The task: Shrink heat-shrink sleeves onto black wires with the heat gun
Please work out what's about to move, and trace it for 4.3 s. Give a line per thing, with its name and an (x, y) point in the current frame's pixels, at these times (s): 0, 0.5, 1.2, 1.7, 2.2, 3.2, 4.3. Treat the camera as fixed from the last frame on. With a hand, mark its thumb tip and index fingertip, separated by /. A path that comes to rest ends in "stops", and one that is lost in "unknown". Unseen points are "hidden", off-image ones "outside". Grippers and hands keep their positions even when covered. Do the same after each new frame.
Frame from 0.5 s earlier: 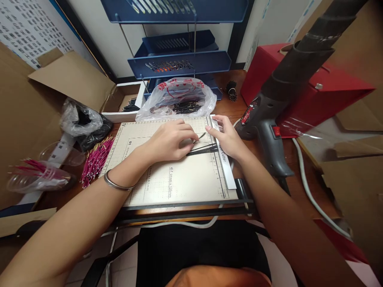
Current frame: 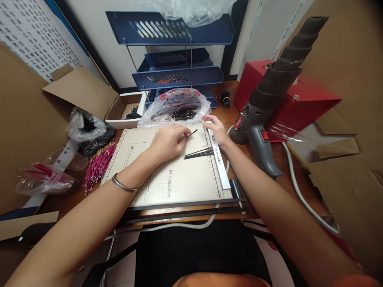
thin black wire: (191, 133) (194, 128) stops
left hand: (183, 137)/(189, 136) (193, 130)/(193, 130) stops

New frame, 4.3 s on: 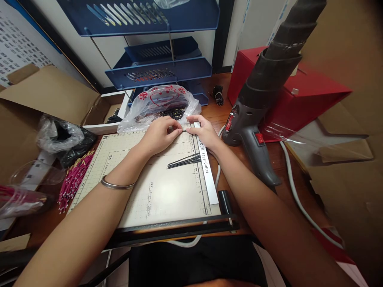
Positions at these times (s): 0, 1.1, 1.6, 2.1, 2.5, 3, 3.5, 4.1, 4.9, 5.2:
right hand: (185, 129)/(186, 119) (180, 126)/(183, 127) (181, 125)/(181, 125) (182, 124)/(182, 128) (181, 125)/(182, 129) (183, 123)/(182, 128) (183, 121)/(183, 125) (184, 128)/(184, 125) (190, 128)/(186, 120) (188, 129)/(187, 122)

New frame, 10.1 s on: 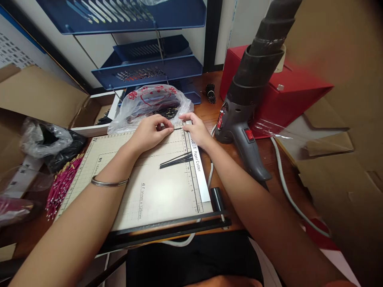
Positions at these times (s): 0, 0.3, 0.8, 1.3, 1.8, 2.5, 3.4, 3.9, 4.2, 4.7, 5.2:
right hand: (183, 128)/(179, 119) (183, 128)/(179, 119) (183, 128)/(179, 120) (183, 129)/(179, 118) (182, 129)/(179, 119) (177, 128)/(179, 128) (183, 128)/(180, 121) stops

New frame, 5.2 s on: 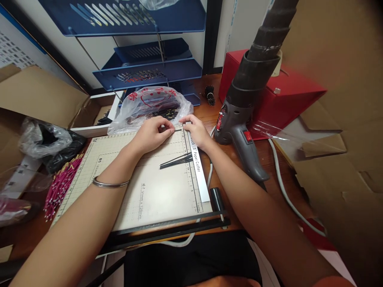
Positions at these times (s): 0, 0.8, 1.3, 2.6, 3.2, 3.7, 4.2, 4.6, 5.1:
thin black wire: hidden (184, 154) (176, 137) (176, 136) stops
left hand: (173, 130)/(172, 131) (184, 153)/(181, 156) (172, 138)/(171, 142) (172, 136)/(171, 138) (172, 135)/(172, 137) stops
right hand: (184, 126)/(180, 122) (184, 126)/(180, 122) (182, 129)/(179, 122) (184, 137)/(176, 121) (184, 137)/(176, 122) (183, 137)/(176, 121) (184, 133)/(177, 122) (183, 135)/(177, 121) (183, 136)/(176, 122)

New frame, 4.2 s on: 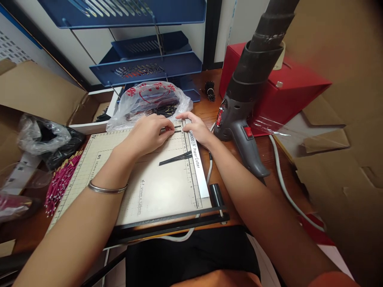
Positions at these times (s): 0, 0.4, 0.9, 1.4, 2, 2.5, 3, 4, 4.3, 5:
thin black wire: hidden hidden hidden hidden hidden hidden (185, 152) (183, 141) (181, 140) (177, 129)
left hand: (172, 131)/(172, 133) (172, 130)/(172, 133) (173, 131)/(173, 132) (173, 130)/(172, 132) (172, 128)/(172, 131) (181, 135)/(179, 139) (182, 151)/(182, 154) (175, 142)/(178, 144) (174, 137)/(175, 141) (177, 129)/(175, 133)
right hand: (184, 129)/(177, 119) (183, 131)/(177, 118) (183, 132)/(175, 118) (183, 130)/(176, 119) (183, 120)/(179, 117) (182, 118)/(179, 118) (183, 120)/(179, 118) (181, 123)/(178, 118) (180, 128)/(181, 125) (177, 129)/(181, 131)

